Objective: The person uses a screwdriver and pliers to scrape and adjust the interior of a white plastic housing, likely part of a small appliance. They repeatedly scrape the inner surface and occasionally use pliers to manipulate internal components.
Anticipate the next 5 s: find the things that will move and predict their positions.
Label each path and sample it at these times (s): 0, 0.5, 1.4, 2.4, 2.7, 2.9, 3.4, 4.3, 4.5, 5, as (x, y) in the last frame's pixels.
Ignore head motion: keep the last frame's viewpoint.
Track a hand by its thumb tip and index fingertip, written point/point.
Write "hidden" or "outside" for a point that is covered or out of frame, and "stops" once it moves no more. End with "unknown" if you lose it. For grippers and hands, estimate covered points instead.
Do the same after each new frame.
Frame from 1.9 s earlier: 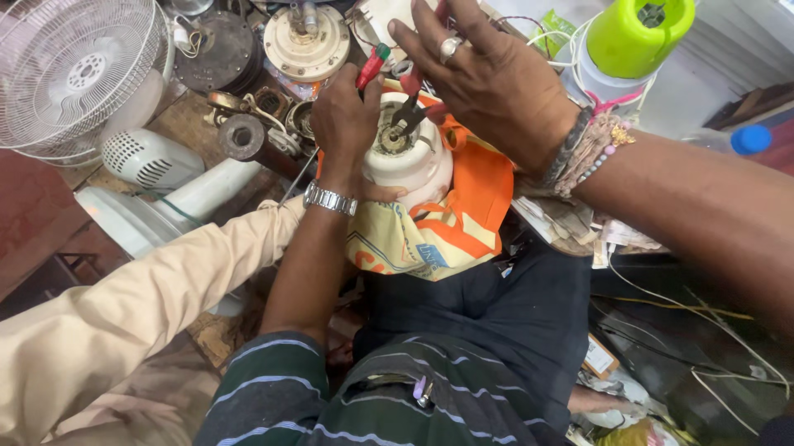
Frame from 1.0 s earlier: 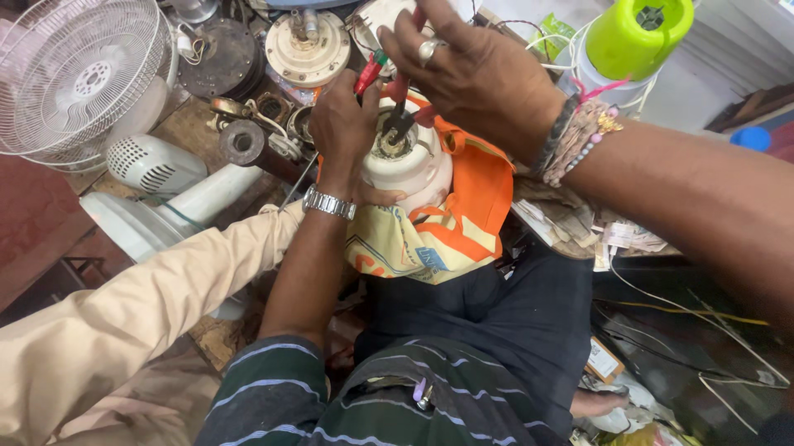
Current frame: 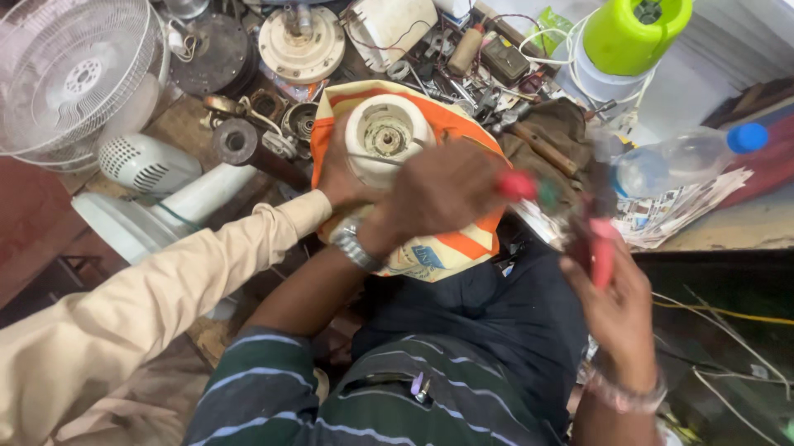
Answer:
screwdriver with red and green handle: (459, 177) (491, 184) (461, 176) (492, 180) (482, 192) (475, 198) (462, 210) (510, 166) (513, 144) (514, 138)
pliers with red handles: (598, 225) (716, 303) (542, 266) (732, 352) (744, 375) (744, 387) (718, 437) (614, 276) (641, 277) (670, 278)
left hand: (513, 194)/(492, 174) (546, 226)/(537, 190) (523, 227)/(516, 188) (555, 231)/(542, 191) (534, 249)/(519, 202) (523, 259)/(512, 212) (490, 258)/(488, 230) (461, 179)/(426, 97) (398, 189)/(358, 108) (400, 194)/(358, 109)
right hand: (559, 259)/(576, 219) (630, 323)/(656, 298) (524, 301)/(569, 265) (635, 330)/(717, 311) (646, 346)/(737, 329) (646, 355)/(729, 334) (658, 386)/(731, 369) (566, 324)/(613, 272) (585, 328)/(637, 276) (609, 332)/(668, 274)

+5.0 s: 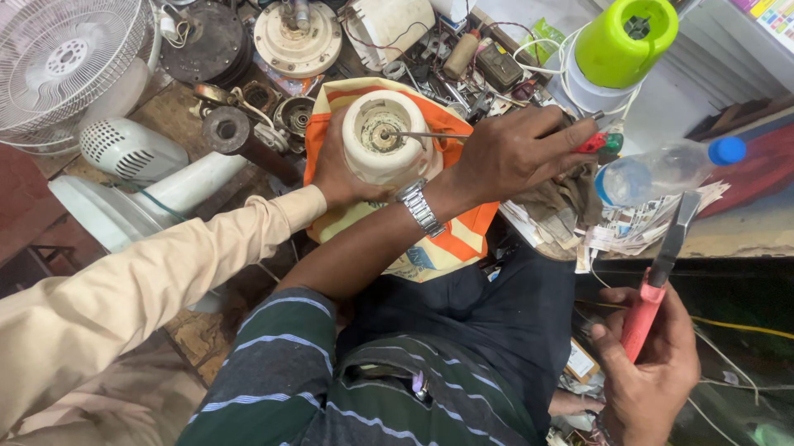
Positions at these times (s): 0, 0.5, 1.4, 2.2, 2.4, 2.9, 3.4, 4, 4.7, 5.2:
screwdriver with red and green handle: (509, 139) (509, 143) (499, 144) (510, 133) (510, 131) (505, 132) (507, 124) (513, 129) (341, 61) (343, 89)
pliers with red handles: (655, 280) (693, 288) (669, 273) (704, 251) (709, 250) (770, 299) (708, 224) (712, 241) (483, 101) (448, 89)
left hand: (394, 190)/(355, 103) (397, 184)/(359, 97) (561, 165)/(573, 132) (586, 161)/(597, 119) (583, 156)/(594, 118) (575, 152)/(588, 117) (580, 142)/(597, 105) (585, 155)/(596, 117) (413, 1)/outside (400, 19)/(377, 23)
right hand: (595, 330)/(653, 276) (618, 334)/(686, 286) (585, 243)/(634, 205) (620, 282)/(685, 239) (622, 280)/(689, 235) (642, 237)/(686, 221) (634, 264)/(685, 219) (625, 282)/(687, 233) (505, 138)/(513, 111) (451, 114)/(476, 62)

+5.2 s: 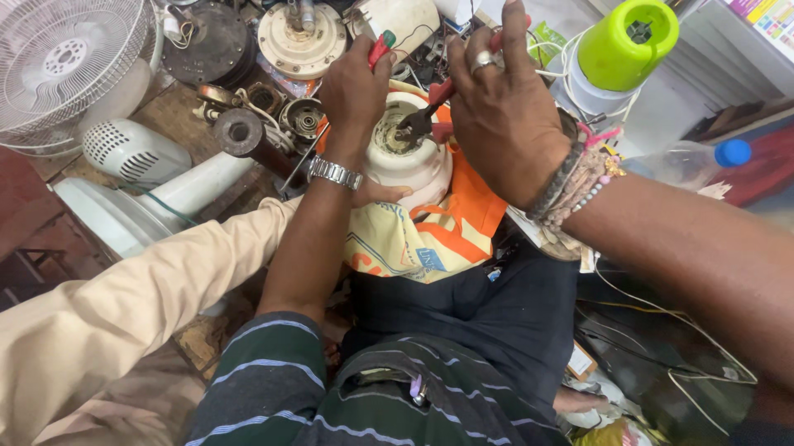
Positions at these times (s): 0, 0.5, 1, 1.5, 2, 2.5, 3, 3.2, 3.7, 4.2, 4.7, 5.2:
screwdriver with red and green handle: (342, 104) (341, 107) (476, 194) (485, 208) (475, 210) (461, 198) (494, 205) (488, 213) (479, 208) (415, 243) (415, 236) (412, 227)
pliers with red handles: (447, 104) (441, 129) (607, 234) (661, 327) (710, 406) (570, 320) (664, 343) (659, 346) (656, 340) (636, 344) (615, 342) (576, 344)
left hand: (399, 37)/(376, 41) (400, 36)/(375, 36) (536, 221)/(543, 197) (542, 270)/(542, 230) (517, 258)/(525, 233) (513, 242)/(515, 215) (547, 268)/(556, 231) (542, 278)/(553, 239) (538, 275)/(534, 235) (469, 279)/(417, 280) (468, 260)/(419, 267) (463, 243)/(420, 255)
right hand: (450, 129)/(474, 78) (456, 129)/(455, 116) (576, 280)/(581, 259) (613, 345)/(649, 328) (621, 378)/(649, 374) (532, 303)/(583, 276) (590, 333)/(649, 317) (586, 336)/(644, 318) (585, 336)/(643, 314) (571, 343)/(625, 313) (560, 345)/(608, 313) (537, 341)/(586, 310)

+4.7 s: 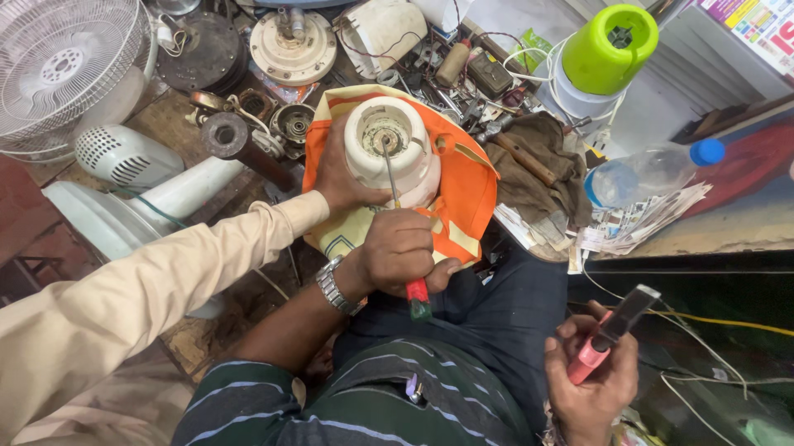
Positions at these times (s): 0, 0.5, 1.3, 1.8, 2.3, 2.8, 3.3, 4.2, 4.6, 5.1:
screwdriver with red and green handle: (403, 235) (399, 227) (422, 223) (328, 115) (324, 121) (329, 124) (324, 122) (472, 209) (461, 204) (472, 194)
pliers with red handles: (603, 339) (565, 342) (548, 324) (506, 181) (405, 102) (420, 124) (399, 110) (637, 272) (682, 340) (737, 416)
left hand: (455, 259)/(407, 266) (450, 242)/(407, 254) (479, 240)/(439, 252) (389, 51)/(369, 40) (367, 63)/(352, 62) (369, 74)/(352, 73) (366, 73)/(349, 75) (533, 260)/(538, 221) (534, 229)/(490, 215) (552, 206)/(523, 192)
right hand: (550, 343)/(596, 311) (527, 339)/(574, 308) (517, 326)/(551, 304) (547, 213)/(533, 181) (420, 92)/(384, 38) (436, 148)/(455, 134) (424, 122)/(395, 60) (586, 310)/(602, 276) (618, 350)/(653, 344) (671, 378)/(692, 389)

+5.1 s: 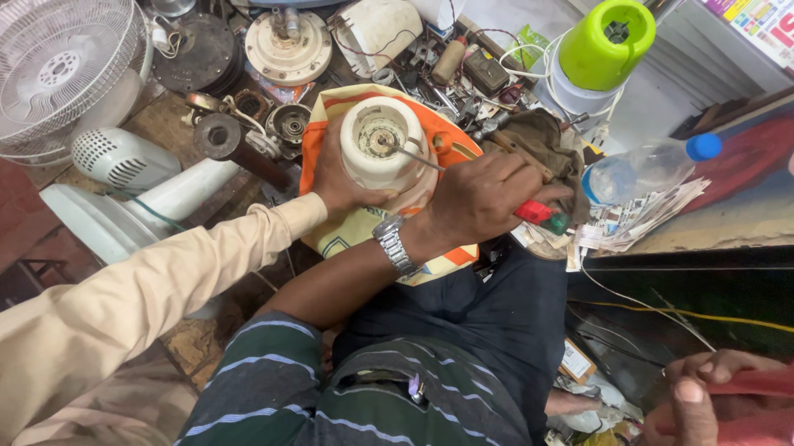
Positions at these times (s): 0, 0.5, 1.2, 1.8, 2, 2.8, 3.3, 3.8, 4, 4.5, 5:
screwdriver with red and green handle: (479, 187) (478, 187) (480, 194) (482, 193) (482, 191) (476, 193) (486, 200) (480, 193) (478, 193) (478, 202) (465, 206)
pliers with red handles: (751, 406) (680, 368) (726, 392) (737, 444) (737, 442) outside (667, 342) (709, 371) (722, 406) (664, 444) (657, 439)
left hand: (561, 198)/(531, 184) (531, 194)/(527, 182) (562, 201)/(538, 202) (561, 196)/(541, 195) (561, 194)/(541, 193) (548, 200)/(524, 203) (548, 215)/(540, 216) (546, 200)/(538, 201) (541, 200)/(534, 199) (544, 216)/(534, 217) (524, 225)/(509, 227)
right hand: (682, 369)/(704, 379) (558, 309)/(591, 287) (632, 349)/(705, 348) (703, 403)/(720, 410) (702, 412)/(714, 397) (663, 383)/(717, 400) (587, 330)/(655, 316) (619, 336)/(702, 329) (638, 358)/(715, 354) (693, 408)/(713, 400) (691, 417)/(696, 415)

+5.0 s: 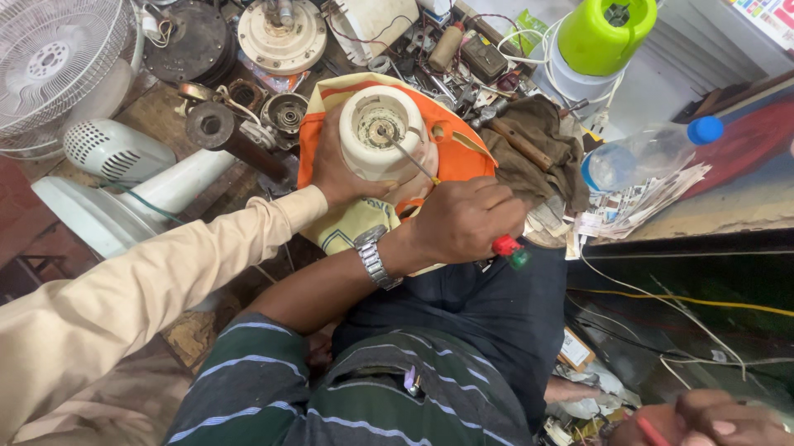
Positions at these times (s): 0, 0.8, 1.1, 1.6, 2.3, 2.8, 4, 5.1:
screwdriver with red and green handle: (459, 202) (458, 200) (448, 185) (463, 190) (461, 189) (448, 172) (330, 88) (332, 100)
pliers with red handles: (653, 432) (649, 431) (557, 316) (672, 355) (690, 371) (489, 257) (483, 145) (417, 77)
left hand: (518, 220)/(504, 222) (515, 200)/(487, 220) (510, 183)/(492, 193) (532, 197)/(513, 208) (522, 200)/(509, 204) (506, 195)/(498, 192) (402, 25)/(378, 12) (389, 39)/(369, 34)
right hand: (686, 411)/(691, 408) (667, 378)/(708, 387) (517, 293)/(567, 265) (578, 320)/(650, 310) (591, 325)/(677, 313) (489, 293)/(516, 258) (507, 180)/(499, 138) (441, 94)/(452, 61)

